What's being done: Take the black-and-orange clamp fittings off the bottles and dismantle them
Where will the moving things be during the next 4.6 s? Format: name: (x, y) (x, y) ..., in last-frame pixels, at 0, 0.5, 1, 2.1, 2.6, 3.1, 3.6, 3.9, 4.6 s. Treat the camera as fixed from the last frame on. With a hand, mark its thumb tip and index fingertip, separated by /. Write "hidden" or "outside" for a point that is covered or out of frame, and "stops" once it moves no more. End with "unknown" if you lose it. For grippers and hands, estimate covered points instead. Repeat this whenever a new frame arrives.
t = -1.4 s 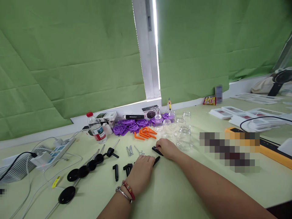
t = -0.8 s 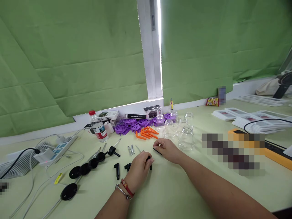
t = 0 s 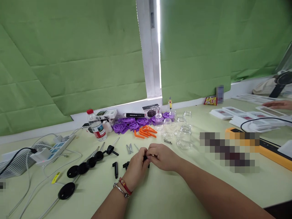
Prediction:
black plastic clamp fitting: (146, 159) (147, 159) (147, 160) (146, 160) (147, 160) (145, 162) (146, 162) (145, 161) (144, 172)
left hand: (148, 159)/(150, 155) (150, 158)/(151, 156) (150, 160)/(151, 160) (151, 160)/(152, 160) (151, 160)/(152, 161) (151, 160)/(151, 164) (149, 160)/(149, 164) (149, 161)/(150, 160) (146, 162)/(144, 163)
right hand: (152, 157)/(150, 161) (163, 141)/(161, 142) (168, 146)/(165, 147) (148, 153)/(149, 155) (148, 153)/(150, 157) (147, 154)/(150, 159) (147, 163)/(149, 164) (148, 163)/(149, 165) (158, 144)/(158, 146)

